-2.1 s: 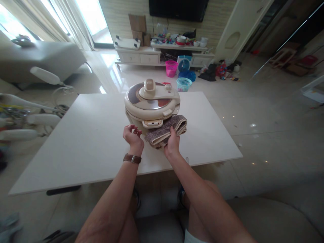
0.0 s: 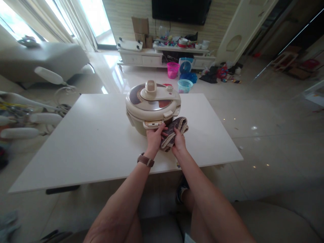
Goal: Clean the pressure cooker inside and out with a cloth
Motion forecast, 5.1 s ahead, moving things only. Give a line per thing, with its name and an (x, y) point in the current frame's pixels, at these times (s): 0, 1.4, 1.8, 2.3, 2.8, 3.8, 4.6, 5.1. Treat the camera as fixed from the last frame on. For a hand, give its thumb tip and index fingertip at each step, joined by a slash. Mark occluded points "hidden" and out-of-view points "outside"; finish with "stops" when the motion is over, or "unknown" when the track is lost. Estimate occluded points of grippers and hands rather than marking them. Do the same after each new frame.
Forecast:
cream and brown pressure cooker: (153, 108) (139, 112) (138, 113) (138, 122) (138, 123) (153, 111) stops
brown patterned cloth: (174, 132) (172, 132) (174, 132) (179, 130) (180, 130) (170, 136) (133, 149) (109, 128)
left hand: (165, 122)/(166, 127) (152, 123)/(158, 127) (147, 129)/(152, 133) (126, 143)/(125, 149) (121, 142)/(114, 132) (138, 120)/(131, 113) (126, 137)/(130, 136) (86, 122)/(105, 118)
right hand: (174, 129)/(173, 127) (174, 127)/(172, 126) (175, 127)/(175, 127) (181, 125)/(180, 124) (181, 125)/(181, 124) (172, 132)/(172, 131) (150, 144)/(153, 142) (159, 139)/(162, 137)

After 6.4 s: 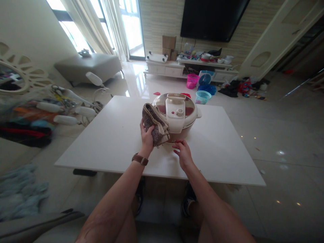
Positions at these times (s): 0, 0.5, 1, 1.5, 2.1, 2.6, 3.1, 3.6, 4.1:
brown patterned cloth: (155, 124) (156, 119) (159, 115) (165, 111) (163, 114) (148, 93) (166, 108) (161, 112) (161, 122)
left hand: (152, 124)/(142, 115) (157, 122)/(154, 112) (161, 116)/(160, 107) (162, 111)/(169, 103) (152, 123)/(157, 112) (141, 83)/(139, 88) (171, 120)/(176, 103) (166, 122)/(172, 107) (170, 135)/(169, 121)
right hand: (176, 144)/(177, 142) (175, 144)/(175, 143) (181, 145)/(180, 144) (182, 144)/(181, 143) (184, 144)/(183, 144) (185, 145)/(183, 144) (185, 145)/(184, 145) (187, 143)/(186, 143) (185, 142)/(184, 143)

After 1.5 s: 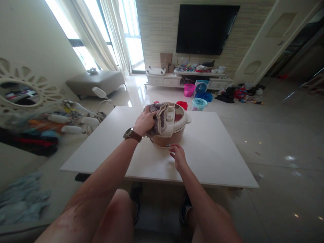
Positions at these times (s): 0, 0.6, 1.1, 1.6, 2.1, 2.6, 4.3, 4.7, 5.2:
brown patterned cloth: (156, 118) (154, 120) (139, 104) (158, 115) (153, 119) (154, 127) (157, 142) (162, 146) (145, 134)
left hand: (154, 118)/(160, 111) (144, 129)/(149, 119) (133, 97)/(132, 100) (162, 126)/(166, 111) (158, 128)/(163, 115) (162, 139)/(160, 126) (162, 141)/(159, 138) (169, 146)/(166, 141) (146, 129)/(150, 127)
right hand: (172, 147)/(173, 146) (174, 147)/(174, 146) (175, 147)/(174, 147) (175, 147)/(174, 148) (177, 146)/(176, 146) (175, 145)/(175, 146) (174, 140)/(177, 134) stops

